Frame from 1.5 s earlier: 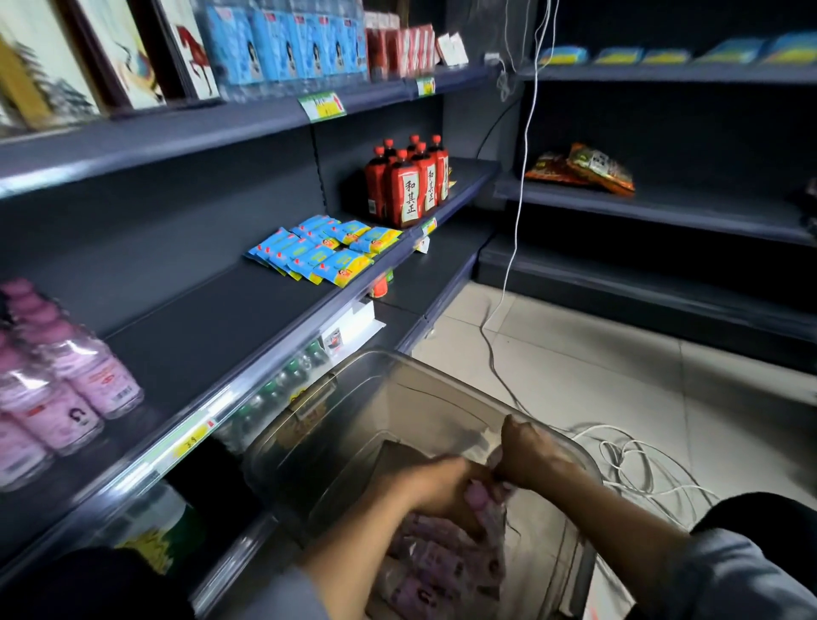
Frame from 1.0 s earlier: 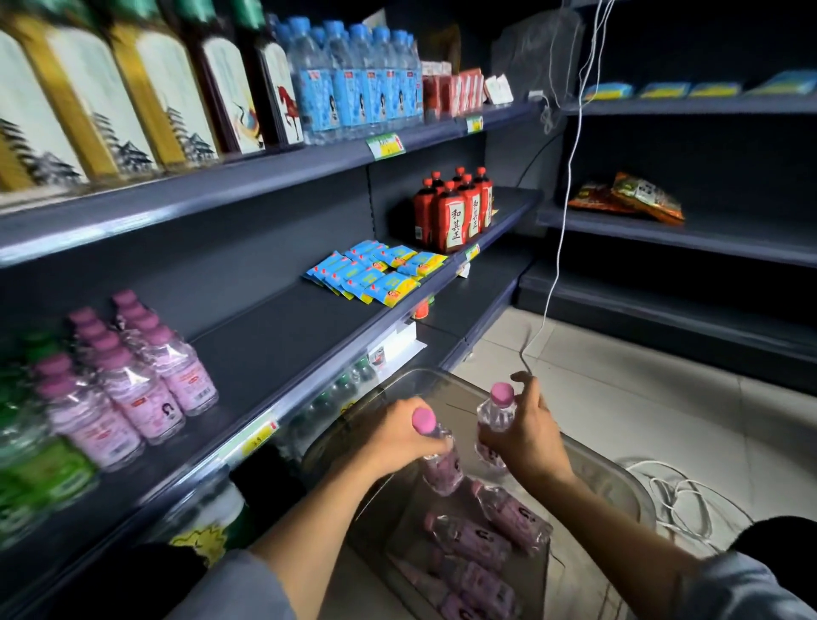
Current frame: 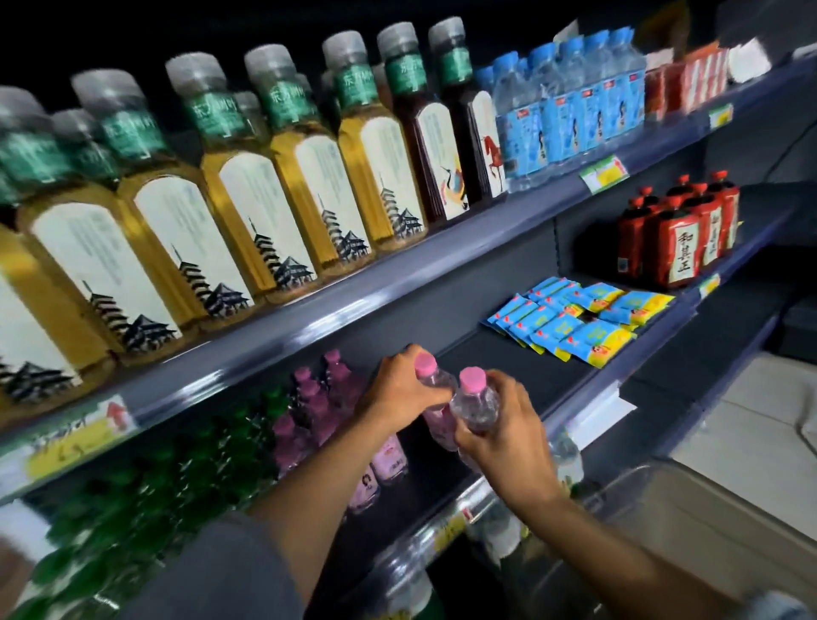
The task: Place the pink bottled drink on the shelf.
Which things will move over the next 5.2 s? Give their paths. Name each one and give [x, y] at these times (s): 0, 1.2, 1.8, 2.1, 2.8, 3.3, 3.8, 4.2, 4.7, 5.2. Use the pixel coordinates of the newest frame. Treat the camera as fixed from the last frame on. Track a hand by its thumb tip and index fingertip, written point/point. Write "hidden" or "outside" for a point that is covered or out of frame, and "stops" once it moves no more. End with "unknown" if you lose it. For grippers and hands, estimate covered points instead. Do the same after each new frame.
pink bottled drink: [439, 407] [385, 390] [369, 372] [365, 351] hidden hidden hidden hidden hidden hidden
pink bottled drink: [476, 415] [421, 401] [396, 395] [384, 384] stops
left hand: [452, 395]/[429, 374] [388, 382]/[384, 364] [363, 360]/[374, 352] [355, 353]/[368, 342] [360, 341]/[366, 341] [424, 356]/[424, 350] [485, 404]/[487, 387] [584, 483]/[579, 455] outside/[704, 615] outside
right hand: [455, 422]/[480, 378] [417, 423]/[433, 387] [400, 415]/[413, 387] [389, 408]/[401, 381] [387, 405]/[392, 394] [451, 403]/[457, 383] [504, 410]/[511, 381] [639, 508]/[632, 453] outside/[765, 608] outside

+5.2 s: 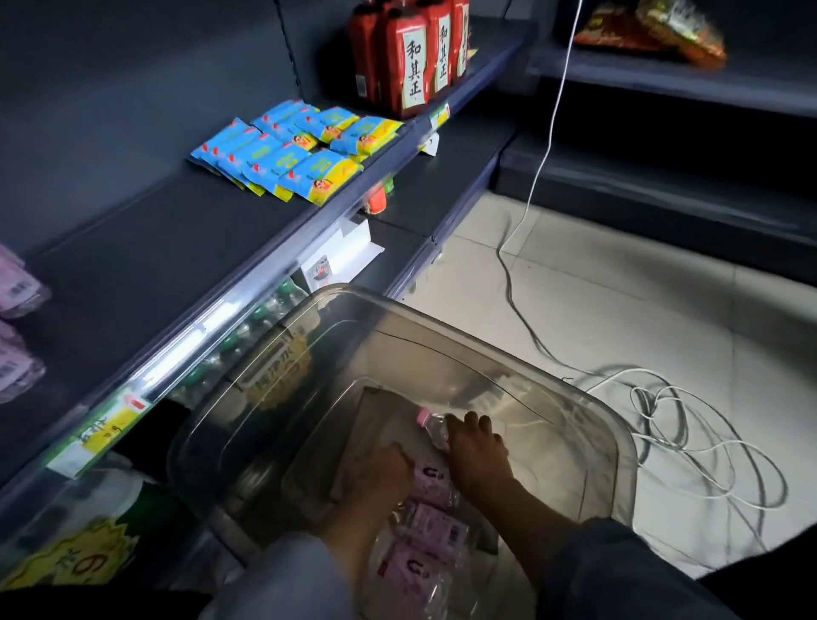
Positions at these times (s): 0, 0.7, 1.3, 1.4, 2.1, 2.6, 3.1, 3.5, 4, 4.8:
pink bottled drink: [430, 483] [430, 475] [386, 428] [370, 415] [86, 322] outside outside outside outside outside
pink bottled drink: [440, 433] [440, 432] [419, 404] [408, 393] [194, 326] [39, 271] [69, 294] [57, 296] [29, 301] [28, 302]
left hand: [408, 458]/[399, 457] [415, 438]/[418, 443] [393, 387]/[387, 381] [379, 375]/[373, 362] [156, 326]/[118, 258] outside outside outside outside [66, 266]/[84, 209]
right hand: [459, 455]/[452, 420] [443, 455]/[448, 411] [401, 431]/[431, 371] [383, 418]/[421, 359] [170, 365]/[204, 280] [12, 315]/[25, 221] [28, 322]/[51, 252] [29, 331]/[29, 246] outside/[12, 261] [105, 325]/[137, 255]

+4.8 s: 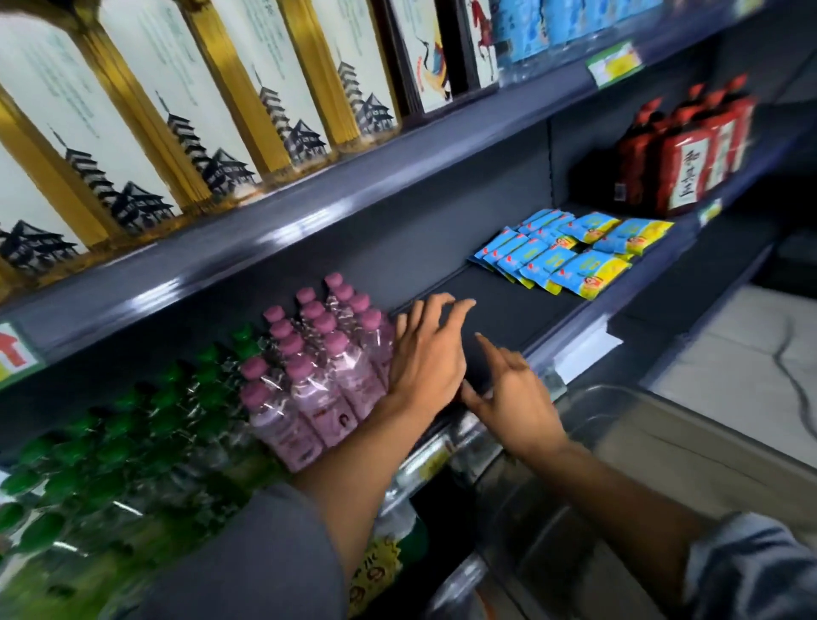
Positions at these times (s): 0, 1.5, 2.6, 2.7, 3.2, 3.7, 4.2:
pink bottled drink: hidden outside outside outside [715, 592] [644, 466] [480, 324]
pink bottled drink: hidden outside outside outside [756, 591] [699, 448] [520, 307]
left hand: [450, 338]/[466, 301] outside [710, 589]/[667, 596] [720, 581]/[670, 593] [683, 513]/[674, 505] [603, 375]/[592, 363] [477, 287]/[462, 283]
right hand: [459, 383]/[481, 333] outside outside outside [700, 573]/[740, 541] [624, 438]/[673, 387] [492, 341]/[520, 290]

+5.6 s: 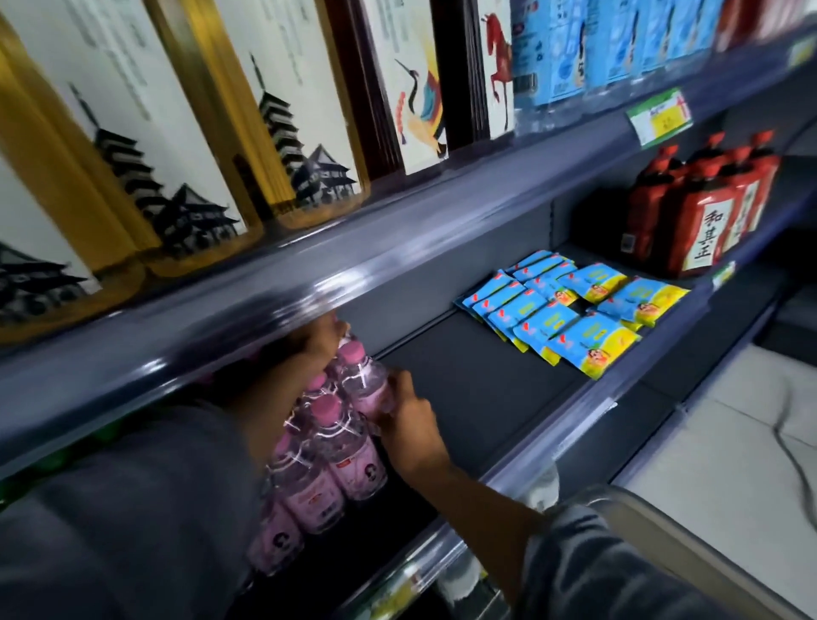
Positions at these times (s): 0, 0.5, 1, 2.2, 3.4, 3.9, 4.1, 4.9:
pink bottled drink: [342, 348] [331, 339] [321, 332] [313, 352] hidden hidden hidden hidden
pink bottled drink: [366, 384] [349, 364] [348, 364] [338, 362] stops
right hand: [379, 416]/[386, 380] [353, 392]/[370, 366] [351, 391]/[366, 365] [577, 543]/[582, 475] outside outside outside outside

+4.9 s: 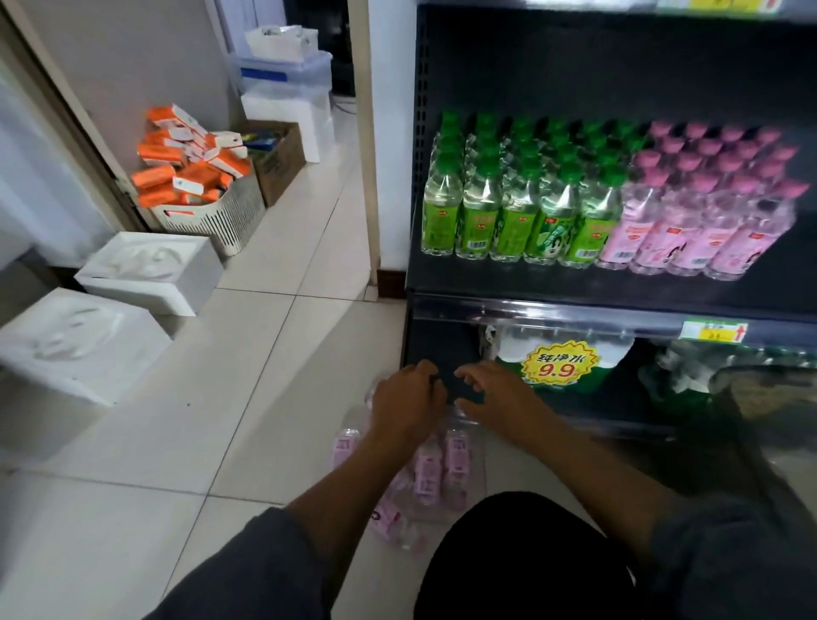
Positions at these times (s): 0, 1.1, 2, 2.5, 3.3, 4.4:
pink bottled drink: [428, 470] [432, 455] [442, 447] [474, 434] [670, 403] outside
pink bottled drink: [456, 463] [457, 454] [466, 451] [507, 441] [766, 424] outside
left hand: [440, 377]/[436, 379] [451, 486]/[437, 455] [451, 468]/[439, 426] [480, 441]/[485, 436] [675, 415]/[661, 359] outside
right hand: [457, 402]/[456, 372] [441, 489]/[452, 457] [453, 465]/[467, 448] [489, 460]/[511, 434] [739, 407]/[812, 380] outside

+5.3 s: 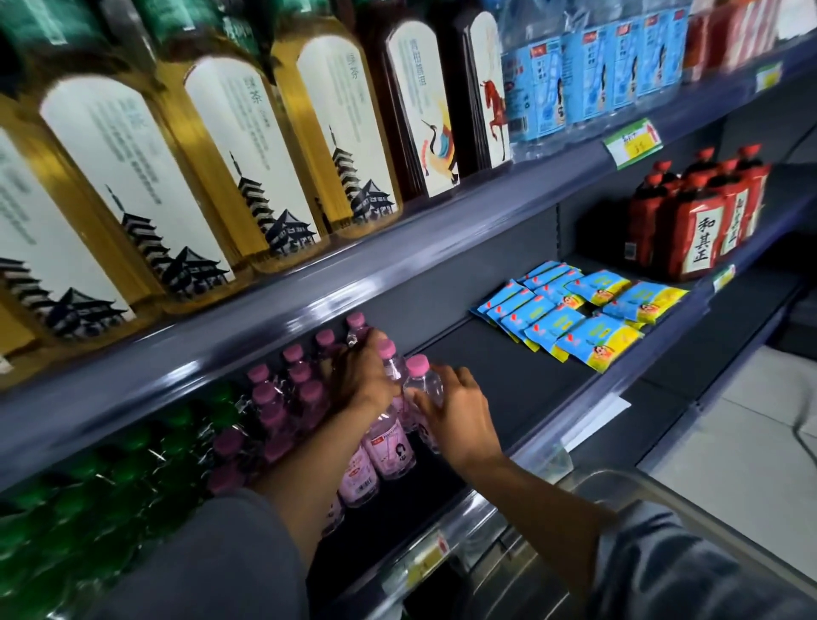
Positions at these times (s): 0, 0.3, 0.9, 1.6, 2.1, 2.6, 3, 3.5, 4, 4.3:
pink bottled drink: [394, 380] [391, 370] [384, 366] [389, 361] [389, 361] [389, 361] hidden hidden hidden hidden
left hand: [411, 386]/[387, 344] [383, 378]/[379, 346] [373, 358]/[382, 344] [365, 484]/[361, 438] outside outside outside outside outside outside
right hand: [412, 389]/[429, 362] [424, 436]/[441, 393] [427, 430]/[426, 403] [402, 522]/[420, 447] outside outside outside outside outside outside

